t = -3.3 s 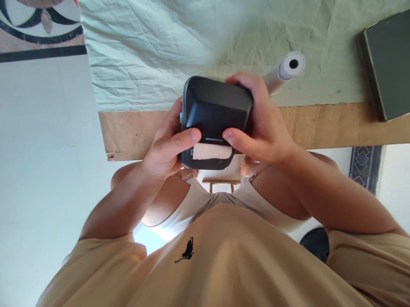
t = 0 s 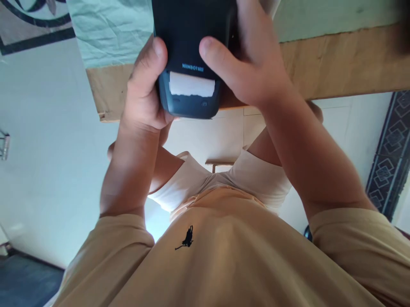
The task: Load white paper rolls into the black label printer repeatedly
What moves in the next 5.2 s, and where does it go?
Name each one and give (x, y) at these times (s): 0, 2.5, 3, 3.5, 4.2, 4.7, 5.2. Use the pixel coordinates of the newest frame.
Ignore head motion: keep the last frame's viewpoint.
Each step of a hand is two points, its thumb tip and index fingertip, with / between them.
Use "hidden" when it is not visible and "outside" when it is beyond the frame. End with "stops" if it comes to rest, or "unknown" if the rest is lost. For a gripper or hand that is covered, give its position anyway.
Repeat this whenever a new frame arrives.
black label printer: (192, 55) (194, 5) (195, 2) (194, 1) (196, 7) (194, 5) (186, 16)
thick white paper roll: outside outside outside outside (264, 4) (261, 5) (208, 2)

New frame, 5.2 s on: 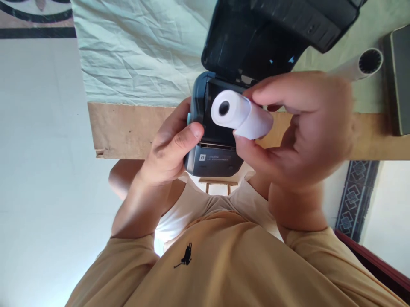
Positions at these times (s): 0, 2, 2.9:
left hand: (183, 114)/(218, 111) (210, 158)/(211, 81) (177, 98)/(208, 102)
right hand: (239, 129)/(231, 106) (260, 129)/(256, 95) (238, 131)/(237, 87)

